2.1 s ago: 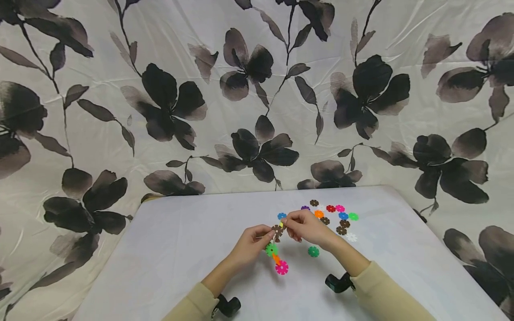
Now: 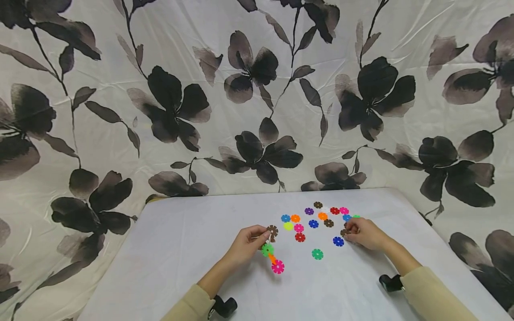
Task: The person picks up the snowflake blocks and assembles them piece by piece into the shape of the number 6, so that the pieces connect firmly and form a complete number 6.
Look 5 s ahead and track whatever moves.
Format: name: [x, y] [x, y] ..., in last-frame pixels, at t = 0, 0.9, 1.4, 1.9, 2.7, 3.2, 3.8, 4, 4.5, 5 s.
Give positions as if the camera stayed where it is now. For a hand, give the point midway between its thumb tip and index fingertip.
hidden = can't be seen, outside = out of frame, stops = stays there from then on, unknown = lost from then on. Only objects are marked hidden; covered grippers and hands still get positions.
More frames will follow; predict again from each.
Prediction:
brown snowflake block: [345, 233] [330, 226] [312, 228] [296, 227] [284, 230] [284, 234] [282, 237] [281, 235] stops
right hand: [336, 233] [323, 229] [306, 229] [289, 230] [279, 233] [281, 238] [278, 240] [285, 238] [306, 232] [318, 226]

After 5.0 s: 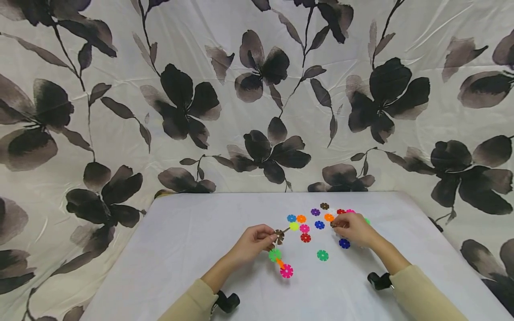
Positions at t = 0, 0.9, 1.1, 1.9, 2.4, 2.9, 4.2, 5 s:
brown snowflake block: [333, 224] [334, 224] [334, 225] [320, 225] [305, 225] [298, 227] [293, 228] [289, 228]
right hand: [324, 226] [327, 224] [327, 224] [312, 224] [298, 225] [291, 226] [286, 228] [281, 228]

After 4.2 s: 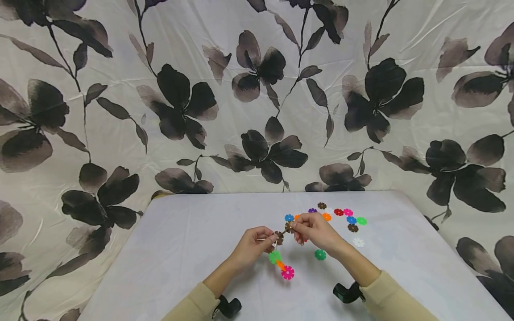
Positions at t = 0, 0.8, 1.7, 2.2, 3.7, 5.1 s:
brown snowflake block: [290, 227] [285, 228] [281, 226] stops
orange snowflake block: [327, 217] [327, 217] [327, 217] [325, 217] [323, 216] [293, 225]
right hand: [284, 228] [279, 227] [314, 211] [319, 216] [316, 215] [288, 227]

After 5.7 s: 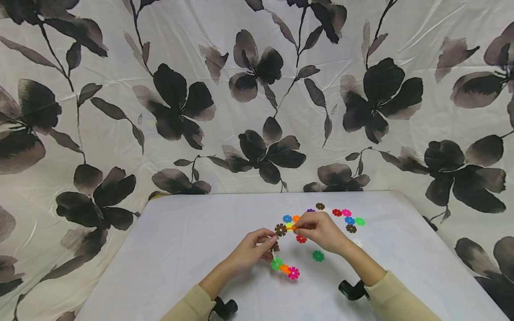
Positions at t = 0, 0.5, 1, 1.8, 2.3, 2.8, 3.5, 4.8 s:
chain of joined snowflake blocks: [278, 259] [279, 263] [283, 265] [274, 269] [269, 272] [265, 276] [267, 273] [269, 273]
brown snowflake block: [278, 239] [276, 244] [276, 249] [272, 248] stops
brown snowflake block: [280, 229] [278, 235] [277, 240] [276, 239] [276, 243] stops
orange snowflake block: [292, 228] [290, 234] [286, 236] [285, 237] [285, 240] [282, 244] [281, 241] [281, 240]
right hand: [285, 230] [283, 235] [280, 238] [280, 240] [279, 243] [275, 246] [294, 235] [341, 221]

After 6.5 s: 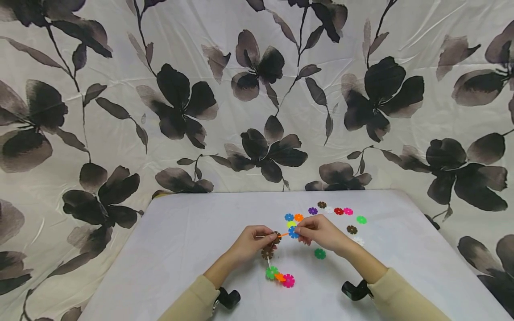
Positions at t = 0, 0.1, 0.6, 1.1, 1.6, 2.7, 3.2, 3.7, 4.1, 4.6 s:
brown snowflake block: [276, 237] [276, 237] [274, 237] [272, 234] [270, 236] [270, 246] [267, 245] stops
orange snowflake block: [284, 235] [284, 235] [281, 234] [278, 230] [277, 232] [276, 238] [273, 238] stops
light blue snowflake block: [294, 232] [294, 232] [290, 232] [287, 228] [285, 231] [282, 234] [279, 233] stops
right hand: [287, 232] [286, 232] [283, 231] [280, 228] [279, 230] [276, 231] [301, 216] [309, 220] [309, 222] [305, 225]

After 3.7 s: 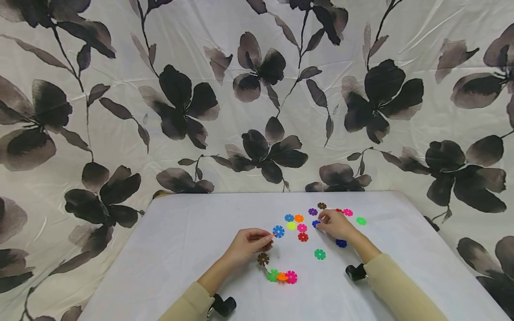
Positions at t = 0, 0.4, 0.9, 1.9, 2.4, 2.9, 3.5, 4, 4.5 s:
dark blue snowflake block: [316, 224] [316, 224] [312, 225] [286, 230] [284, 230] [280, 230] stops
right hand: [309, 221] [309, 223] [305, 225] [281, 231] [278, 232] [274, 231] stops

